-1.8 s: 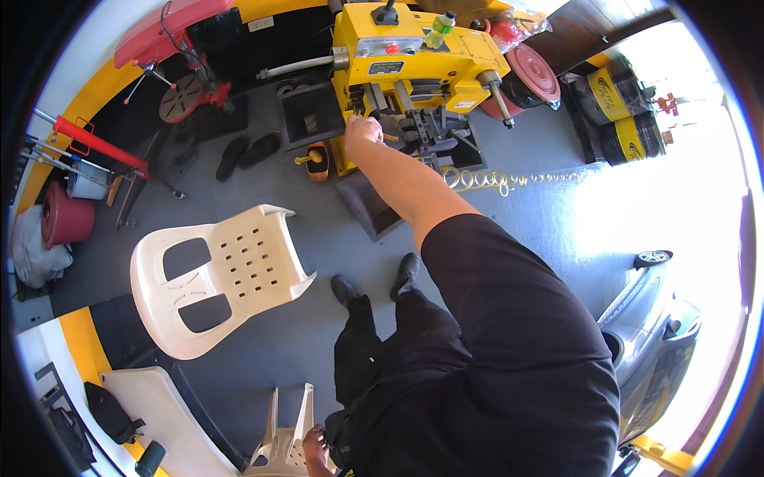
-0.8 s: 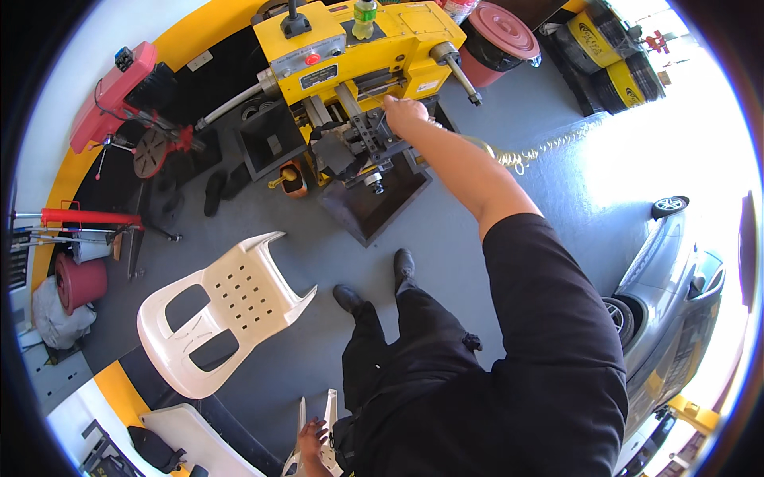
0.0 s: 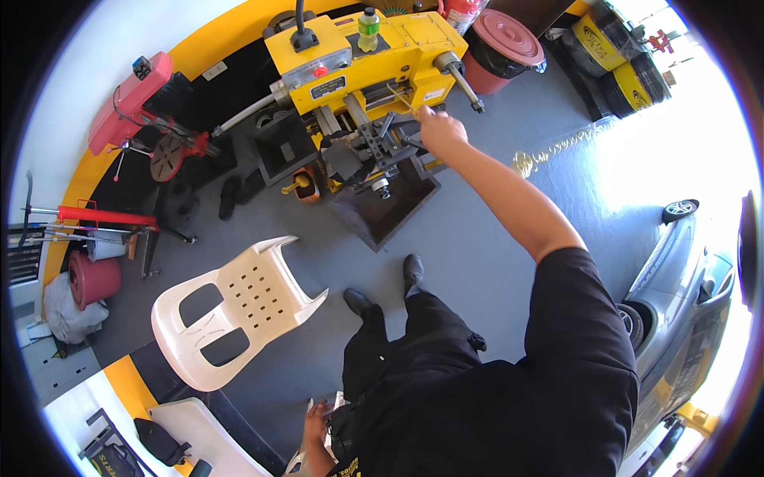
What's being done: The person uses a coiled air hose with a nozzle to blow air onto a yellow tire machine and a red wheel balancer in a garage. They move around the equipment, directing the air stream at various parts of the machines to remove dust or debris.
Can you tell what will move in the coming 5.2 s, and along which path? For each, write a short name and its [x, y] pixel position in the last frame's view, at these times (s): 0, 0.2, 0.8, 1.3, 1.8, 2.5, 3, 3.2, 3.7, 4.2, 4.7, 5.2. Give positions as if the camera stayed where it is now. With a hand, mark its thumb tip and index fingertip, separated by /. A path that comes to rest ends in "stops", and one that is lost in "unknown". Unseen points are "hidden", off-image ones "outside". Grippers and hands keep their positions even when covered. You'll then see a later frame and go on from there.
air blow gun with coiled yellow hose: [417, 113] [429, 178] [418, 199] [419, 207] [419, 215] [402, 200] [411, 187] [421, 182] [431, 164] [432, 212] [408, 235] [427, 246]
left hand: [319, 405]/[325, 400] [310, 395]/[316, 391] [290, 384]/[296, 380] [312, 424]/[316, 421] [294, 418]/[295, 412] [270, 405]/[274, 398] [276, 401]/[279, 396] [277, 400]/[280, 394] [270, 398]/[275, 393] [275, 398]/[276, 392] [267, 395]/[270, 391] [274, 396]/[278, 392]
right hand: [425, 127]/[428, 117] [448, 197]/[450, 181] [429, 216]/[433, 203] [429, 225]/[435, 212] [425, 230]/[430, 220] [408, 218]/[416, 203] [417, 204]/[425, 192] [425, 201]/[434, 186] [436, 187]/[448, 168] [440, 233]/[449, 213] [416, 254]/[421, 241] [429, 262]/[439, 248]

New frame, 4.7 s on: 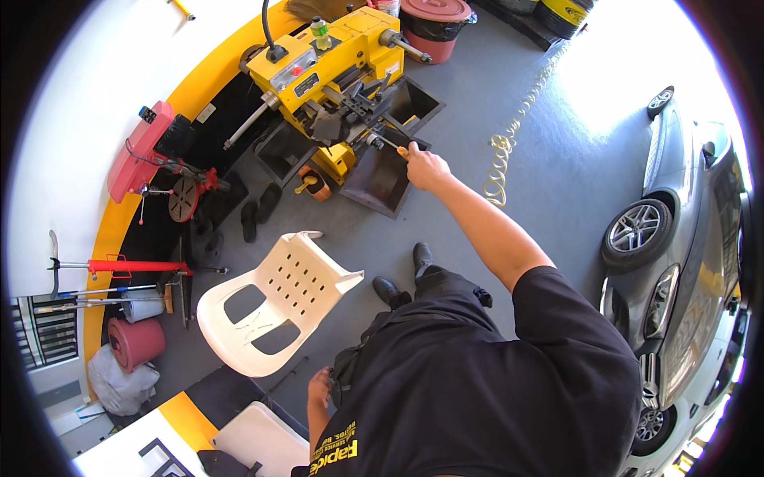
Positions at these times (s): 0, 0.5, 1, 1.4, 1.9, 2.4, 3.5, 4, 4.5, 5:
air blow gun with coiled yellow hose: [403, 151] [422, 156] [428, 160] [429, 157] [426, 153] [417, 158] [398, 170] [406, 159] [425, 148] [426, 134]
left hand: [326, 370]/[329, 367] [333, 368]/[336, 365] [340, 322]/[343, 320] [335, 310]/[338, 308] [328, 323]/[329, 321] [331, 334]/[333, 331] [336, 343]/[339, 340] [329, 346]/[333, 344] [336, 334]/[335, 332] [342, 320]/[342, 316]
right hand: [415, 163]/[416, 153] [429, 167]/[433, 155] [436, 174]/[439, 164] [437, 167]/[443, 159] [432, 164]/[437, 157] [428, 169]/[429, 162] [411, 176]/[411, 169] [417, 169]/[418, 160] [435, 160]/[435, 151] [437, 146]/[437, 139]

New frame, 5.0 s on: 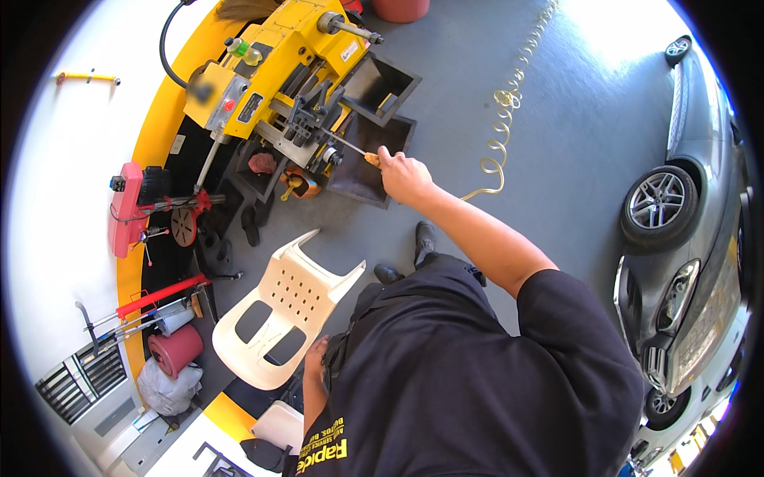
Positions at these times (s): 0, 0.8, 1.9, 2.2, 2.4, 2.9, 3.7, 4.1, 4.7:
air blow gun with coiled yellow hose: [372, 159] [337, 148] [278, 151] [273, 140] [286, 126] [287, 141] [356, 164] [356, 141] [332, 151]
left hand: [328, 343]/[330, 337] [304, 306]/[310, 301] [273, 258]/[281, 257] [271, 273]/[278, 270] [274, 286]/[281, 284] [272, 273]/[279, 269] [302, 314]/[308, 311] [304, 316]/[308, 311] [310, 328]/[311, 322]
right hand: [388, 171]/[388, 160] [352, 160]/[354, 145] [286, 146]/[287, 133] [287, 145]/[288, 131] [300, 134]/[301, 119] [302, 152]/[305, 136] [373, 179]/[375, 164] [371, 157]/[375, 143] [348, 168]/[349, 147]

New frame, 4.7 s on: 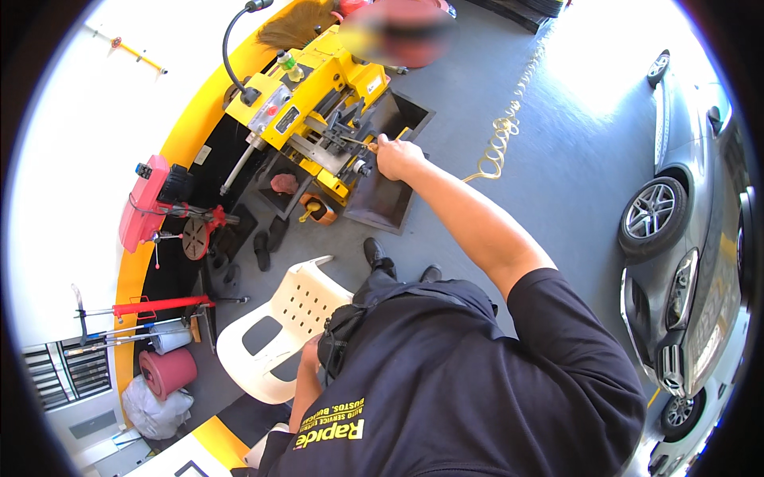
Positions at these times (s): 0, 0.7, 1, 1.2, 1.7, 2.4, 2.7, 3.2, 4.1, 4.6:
air blow gun with coiled yellow hose: [372, 147] [363, 142] [367, 142] [370, 147] [372, 164] [324, 161] [303, 159] [291, 148] [297, 133] [324, 99]
left hand: [326, 338]/[326, 334] [317, 342]/[320, 339] [320, 345]/[321, 342] [316, 343]/[319, 340] [319, 346]/[320, 343] [303, 313]/[309, 311] [277, 281]/[284, 279] unknown
right hand: [386, 161]/[386, 146] [374, 155]/[375, 141] [375, 157]/[377, 144] [380, 162]/[382, 146] [385, 173]/[386, 161] [333, 165]/[337, 159] [309, 161]/[313, 155] [292, 152]/[299, 147] [300, 135]/[306, 130] [327, 104]/[333, 100]

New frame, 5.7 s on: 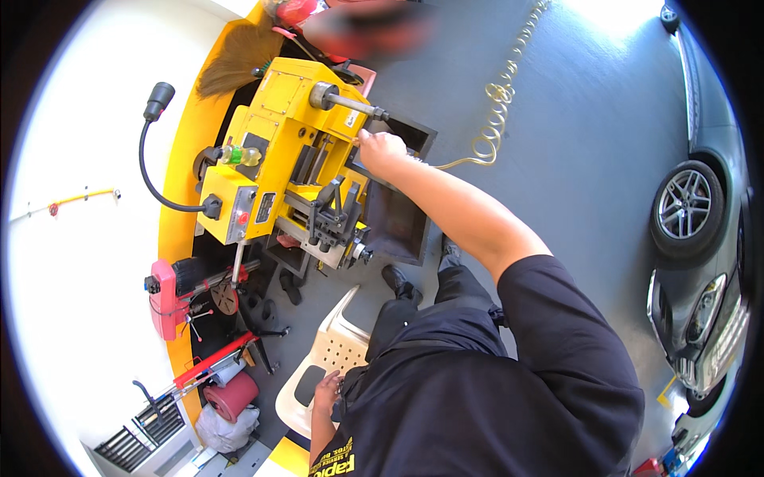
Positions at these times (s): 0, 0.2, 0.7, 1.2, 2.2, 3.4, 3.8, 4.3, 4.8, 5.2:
air blow gun with coiled yellow hose: [358, 141] [347, 111] [323, 106] [284, 122] [241, 238] [169, 235] [165, 224] [174, 238] [198, 250] [208, 257]
left hand: [337, 378]/[339, 371] [341, 372]/[344, 365] [361, 378]/[365, 372] [357, 378]/[360, 372] [347, 363]/[350, 355] [375, 370]/[379, 363] stops
right hand: [363, 145]/[367, 138] [355, 119]/[357, 110] [336, 112]/[337, 99] [293, 131]/[300, 112] [251, 248]/[248, 226] [175, 234]/[178, 226] [169, 223]/[174, 215] [177, 237]/[178, 228] [200, 250]/[204, 241] [210, 259]/[213, 248]

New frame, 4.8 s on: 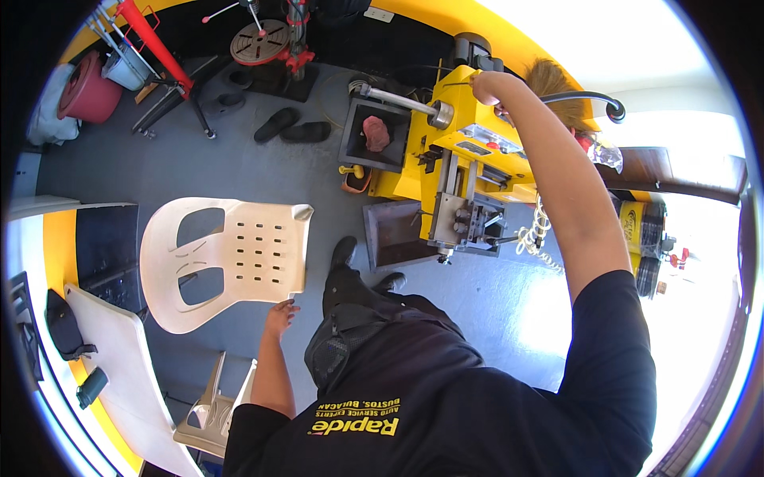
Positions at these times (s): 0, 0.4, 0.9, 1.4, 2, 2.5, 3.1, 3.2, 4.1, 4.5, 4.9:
air blow gun with coiled yellow hose: [474, 81] [468, 97] [486, 178] [531, 289] [513, 300] [516, 274] [461, 273] [458, 270] [504, 287] [522, 305] [544, 308]
left hand: [290, 304]/[293, 301] [289, 304]/[292, 300] [285, 298]/[289, 295] [298, 279]/[301, 275] [354, 326]/[355, 317] [376, 314]/[375, 309] [403, 301]/[397, 291] [402, 304]/[395, 293] [403, 305]/[398, 299] [429, 295]/[423, 286] [458, 300]/[451, 291]
right hand: [489, 97]/[481, 92] [483, 114]/[473, 103] [493, 195]/[496, 182] [526, 300]/[533, 299] [507, 310]/[510, 308] [512, 286]/[512, 282] [461, 279]/[461, 275] [457, 277]/[458, 272] [502, 296]/[502, 293] [519, 312]/[521, 312] [541, 315]/[541, 314]

